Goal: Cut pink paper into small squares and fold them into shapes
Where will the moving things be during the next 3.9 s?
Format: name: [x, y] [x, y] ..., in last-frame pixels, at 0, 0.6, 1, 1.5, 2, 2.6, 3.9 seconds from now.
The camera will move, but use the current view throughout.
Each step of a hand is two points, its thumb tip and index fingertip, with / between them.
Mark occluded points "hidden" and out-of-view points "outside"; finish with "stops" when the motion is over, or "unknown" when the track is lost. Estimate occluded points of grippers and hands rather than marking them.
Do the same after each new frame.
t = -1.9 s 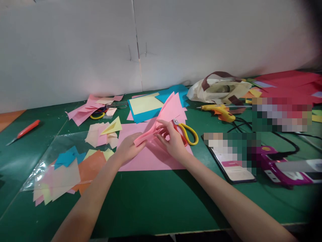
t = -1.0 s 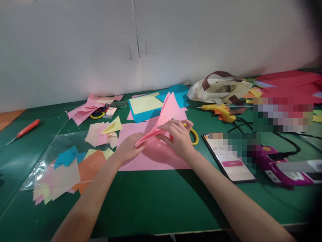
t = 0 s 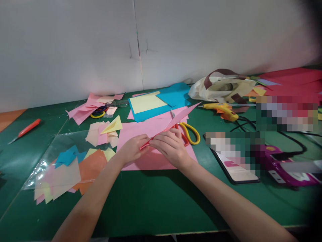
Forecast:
folded pink paper: [169, 125] [172, 128] [174, 126] [173, 127] [176, 129] [182, 126] [162, 122]
left hand: [152, 146]/[151, 148] [149, 146]/[150, 149] [150, 145]/[150, 147] [153, 147]/[152, 148] [154, 146]/[155, 151] [156, 150]/[159, 156] [148, 134]/[147, 139]
right hand: [157, 142]/[149, 143] [157, 142]/[145, 141] [155, 142]/[146, 141] [155, 143]/[146, 144] [159, 143]/[149, 144] [162, 141]/[152, 144] [162, 131]/[158, 122]

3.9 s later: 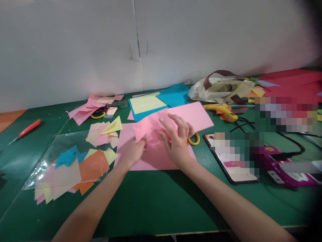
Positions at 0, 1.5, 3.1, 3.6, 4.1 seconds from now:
folded pink paper: [162, 122] [157, 121] [150, 123] [152, 121] [152, 119]
red and yellow scissors: [192, 137] [192, 137] [192, 137] [192, 137] [178, 127]
left hand: [148, 135]/[147, 139] [141, 132]/[140, 141] [145, 131]/[138, 142] [146, 135]/[140, 143] [138, 137]/[133, 137]
right hand: [162, 131]/[158, 123] [157, 130]/[159, 137] [156, 132]/[157, 137] [156, 131]/[157, 138] [174, 131]/[177, 131]

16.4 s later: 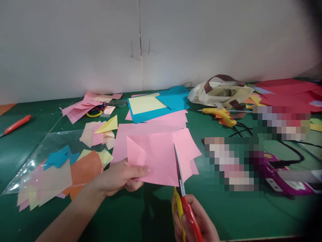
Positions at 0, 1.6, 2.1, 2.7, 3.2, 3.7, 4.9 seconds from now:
folded pink paper: [157, 158] [155, 167] [119, 126] [124, 127] [139, 139] [139, 144] [132, 144]
red and yellow scissors: hidden hidden [173, 188] [171, 128] [174, 132] [174, 132] [169, 130]
left hand: [153, 169]/[128, 179] [147, 178]/[123, 181] [128, 136]/[114, 148] [131, 138]/[122, 148] [144, 149]/[133, 166] [136, 137]/[133, 140] [126, 133]/[119, 141]

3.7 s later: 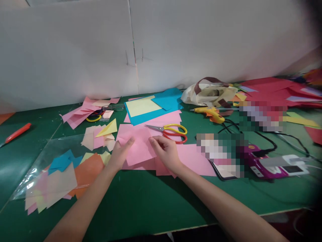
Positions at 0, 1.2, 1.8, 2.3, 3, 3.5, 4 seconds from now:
folded pink paper: [138, 144] [131, 144] [129, 141] [138, 147] [140, 143] [141, 161] [142, 161]
left hand: [135, 137]/[133, 140] [126, 134]/[120, 142] [124, 133]/[118, 142] [134, 139]/[132, 148] [133, 139]/[134, 137] [139, 145]/[137, 152] [138, 145]/[136, 154]
right hand: [152, 139]/[150, 144] [172, 127]/[172, 124] [169, 136]/[170, 131] [151, 141]/[151, 146] [154, 139]/[154, 144] [148, 148]/[148, 154] [149, 148]/[149, 154]

